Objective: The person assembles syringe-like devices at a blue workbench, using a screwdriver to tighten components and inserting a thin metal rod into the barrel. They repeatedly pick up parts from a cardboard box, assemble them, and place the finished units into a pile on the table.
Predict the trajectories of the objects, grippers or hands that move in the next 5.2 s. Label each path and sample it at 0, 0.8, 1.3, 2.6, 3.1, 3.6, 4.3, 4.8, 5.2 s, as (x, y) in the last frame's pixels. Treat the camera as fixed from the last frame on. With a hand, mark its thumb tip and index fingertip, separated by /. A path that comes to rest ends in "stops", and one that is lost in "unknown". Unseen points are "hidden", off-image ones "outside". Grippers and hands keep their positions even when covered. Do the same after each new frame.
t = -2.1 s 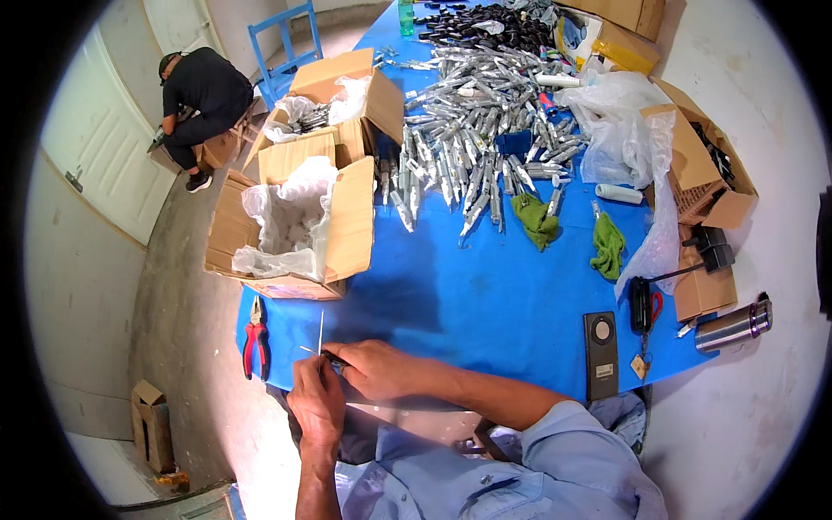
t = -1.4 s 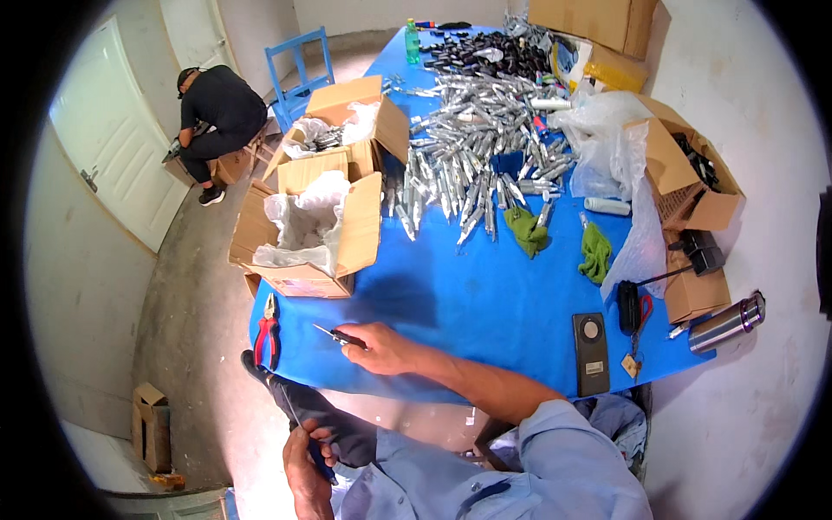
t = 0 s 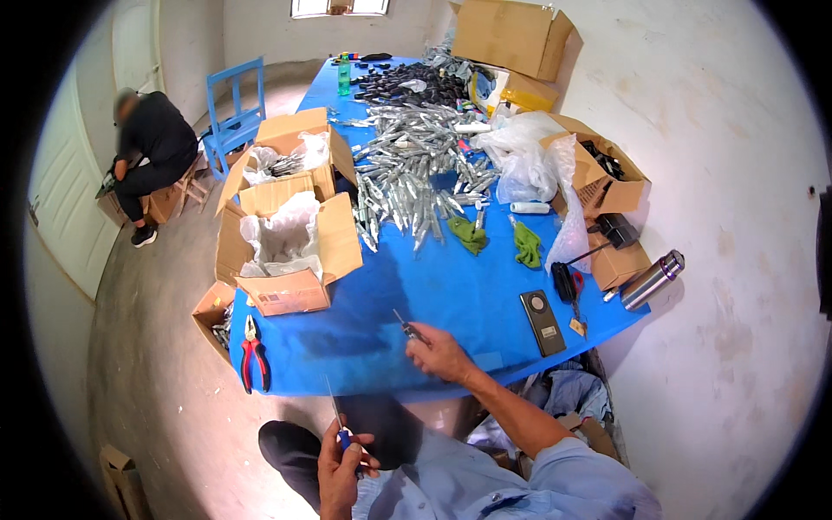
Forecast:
blue-handled screwdriver: (341, 425) (350, 402) (355, 397) (371, 388) (371, 384) (372, 384) (372, 382) stops
left hand: (355, 445)/(340, 419) (354, 426)/(352, 404) (359, 420)/(356, 399) (368, 408)/(360, 387) (366, 401)/(362, 382) stops

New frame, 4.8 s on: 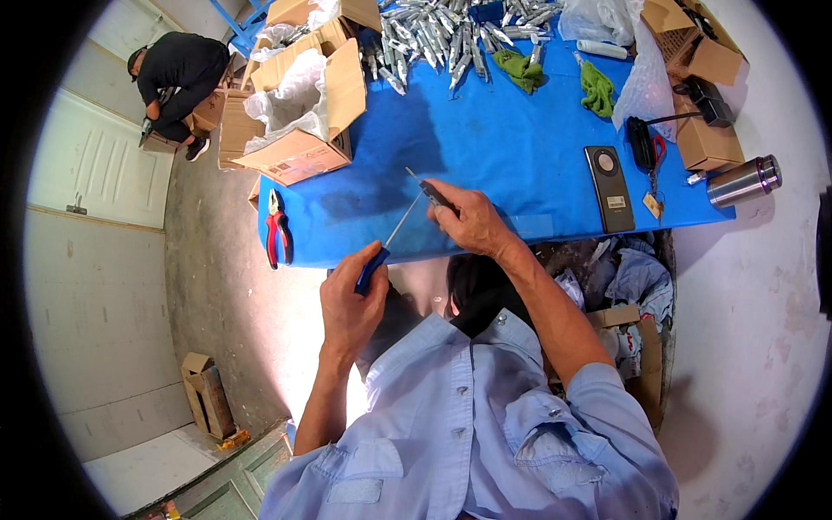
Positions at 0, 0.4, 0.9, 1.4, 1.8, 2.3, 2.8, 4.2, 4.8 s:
left hand: (380, 267)/(377, 246) (375, 266)/(379, 246) (369, 274)/(384, 251) (375, 264)/(378, 248) (375, 264)/(379, 247) (376, 262)/(379, 245) (376, 262)/(380, 246) (370, 255)/(368, 238) (362, 246)/(364, 242)

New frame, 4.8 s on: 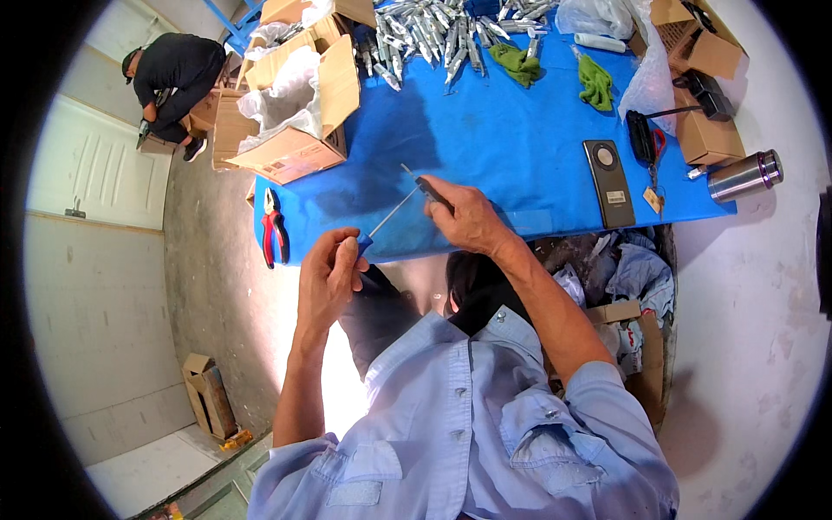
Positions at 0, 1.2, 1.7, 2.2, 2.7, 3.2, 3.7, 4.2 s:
blue-handled screwdriver: (370, 237) (380, 245) (388, 214) (397, 180) (393, 186) (384, 185) (379, 194) (377, 240)
black plastic device housing: (437, 195) (437, 195) (438, 194) (439, 205) (432, 210) (429, 205) (449, 194) (457, 191)
thin metal shaft assembly: (415, 177) (416, 176) (419, 176) (422, 197) (412, 191) (410, 188) (434, 164) (449, 161)
left hand: (358, 244)/(360, 240) (362, 243)/(379, 244) (399, 221)/(393, 219) (419, 190)/(414, 191) (408, 188)/(410, 205) (401, 189)/(405, 201) (398, 200)/(399, 205) (374, 260)/(373, 242)
right hand: (436, 206)/(422, 180) (434, 205)/(422, 181) (436, 204)/(426, 180) (435, 209)/(417, 188) (431, 216)/(415, 198) (429, 211)/(414, 196) (443, 193)/(430, 177) (453, 190)/(442, 170)

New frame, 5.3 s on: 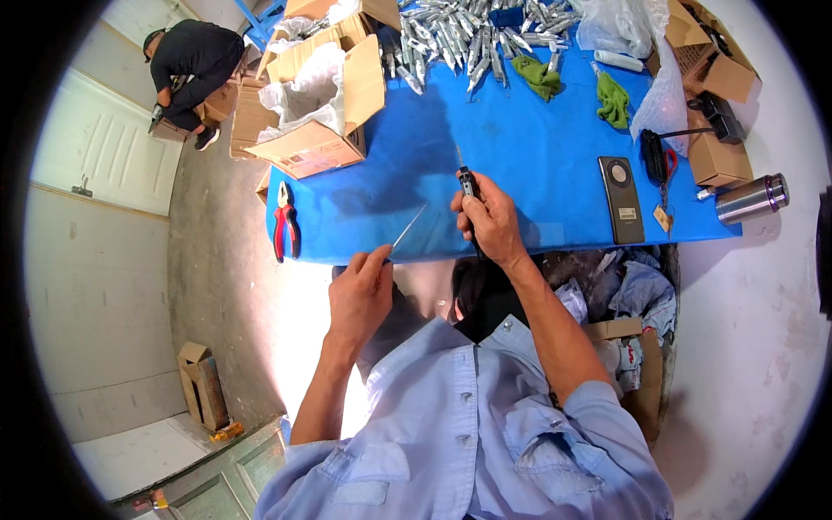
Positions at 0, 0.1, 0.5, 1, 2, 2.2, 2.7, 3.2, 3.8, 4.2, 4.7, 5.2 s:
blue-handled screwdriver: (391, 247) (394, 248) (390, 248) (392, 248) (397, 250) (391, 248) (449, 214) (506, 204) (508, 208) (511, 210) (512, 208) (385, 257)
black plastic device housing: (471, 200) (470, 200) (469, 200) (470, 199) (470, 200) (468, 199) (480, 208) (530, 193) (528, 192) (529, 196) (536, 191) (465, 263)
thin metal shaft assembly: (463, 168) (462, 168) (462, 167) (463, 167) (461, 168) (460, 167) (471, 174) (535, 153) (521, 163) (522, 167) (537, 158) (458, 232)
left hand: (386, 267)/(387, 250) (389, 266)/(390, 250) (385, 267)/(387, 249) (387, 266)/(389, 249) (393, 267)/(394, 251) (387, 267)/(387, 250) (451, 233)/(442, 217) (416, 213)/(414, 202) (416, 213)/(410, 211) (283, 74)/(282, 70) (343, 163)/(337, 154) (405, 263)/(405, 260)
right hand: (468, 199)/(457, 181) (466, 200)/(456, 180) (467, 199)/(457, 180) (467, 200)/(457, 179) (466, 201)/(456, 181) (464, 200)/(456, 180) (460, 195)/(458, 200) (516, 169)/(516, 186) (507, 181)/(510, 190) (509, 184)/(514, 195) (520, 173)/(524, 185) (450, 263)/(443, 256)

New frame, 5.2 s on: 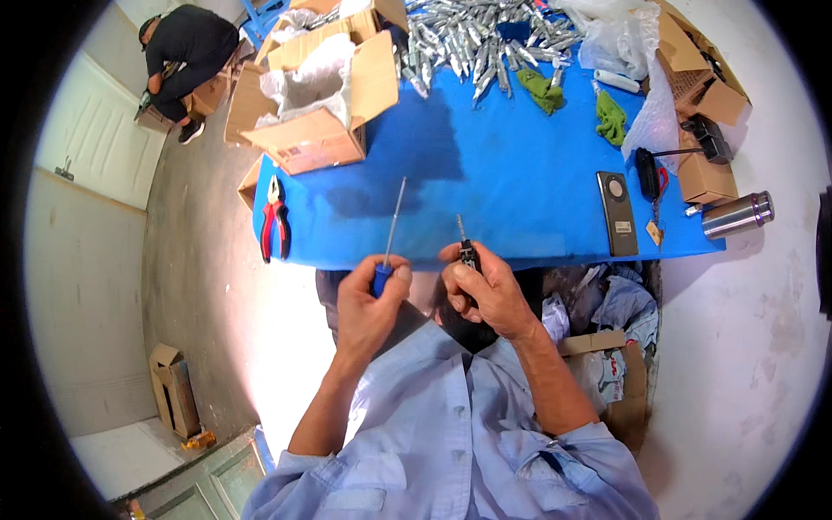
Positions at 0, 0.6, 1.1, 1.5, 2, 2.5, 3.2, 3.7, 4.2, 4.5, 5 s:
blue-handled screwdriver: (386, 260) (377, 263) (390, 269) (398, 272) (413, 286) (422, 297) (409, 292) (406, 293) (389, 286) (392, 285) (387, 278)
black plastic device housing: (471, 269) (433, 314) (435, 319) (442, 320) (448, 299) (475, 287) (471, 290) (473, 280) (502, 266) (739, 80) hidden
thin metal shaft assembly: (464, 238) (410, 290) (416, 295) (426, 305) (434, 275) (446, 292) (439, 289) (441, 292) (417, 280) (421, 277) (416, 273)
left hand: (407, 267)/(406, 264) (392, 264)/(398, 283) (404, 271)/(409, 289) (417, 278)/(418, 292) (438, 302)/(431, 304) (451, 315)/(438, 321) (444, 312)/(429, 316) (438, 314)/(426, 314) (420, 303)/(407, 305) (424, 300)/(411, 302) (419, 292)/(405, 297)
right hand: (455, 269)/(447, 262) (437, 328)/(423, 325) (435, 335)/(423, 328) (438, 335)/(427, 313) (450, 311)/(445, 278) (484, 278)/(463, 258) (471, 291)/(455, 262) (468, 285)/(457, 266) (509, 264)/(495, 257) (745, 74)/(715, 65) (520, 193)/(511, 183)

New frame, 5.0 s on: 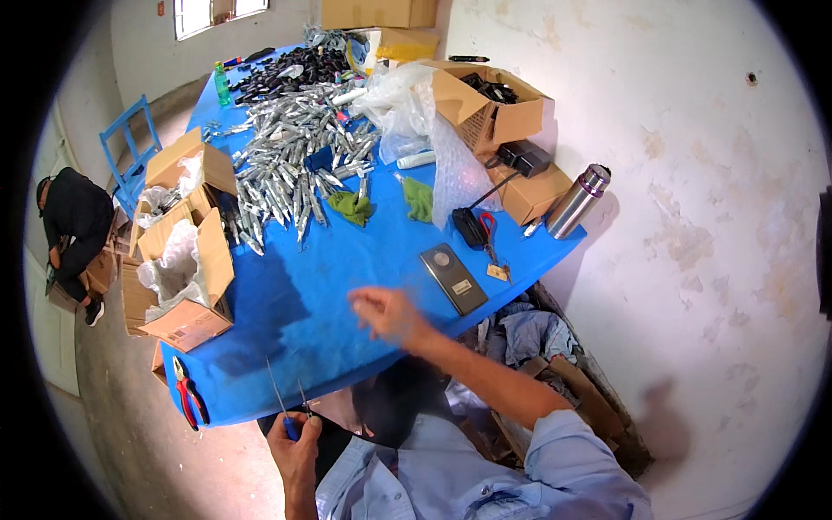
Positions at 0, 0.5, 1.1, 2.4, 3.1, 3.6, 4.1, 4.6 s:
blue-handled screwdriver: (286, 415) (304, 408) (307, 405) (303, 367) (304, 377) (313, 374) (293, 365) (279, 363)
thin metal shaft assembly: (306, 403) (327, 399) (340, 405) hidden hidden hidden hidden hidden
left hand: (315, 416)/(307, 425) (335, 416)/(326, 420) (334, 417)/(328, 420) (303, 375)/(291, 358) (303, 378)/(296, 367) (314, 383)/(302, 367) (294, 372)/(282, 360) (278, 365)/(270, 360)
right hand: (354, 307)/(347, 301) (336, 379)/(328, 376) (353, 397)/(351, 398) (178, 179)/(183, 180) (175, 203)/(178, 202) (162, 184)/(168, 181) (352, 222)/(354, 229) (350, 281)/(349, 280)

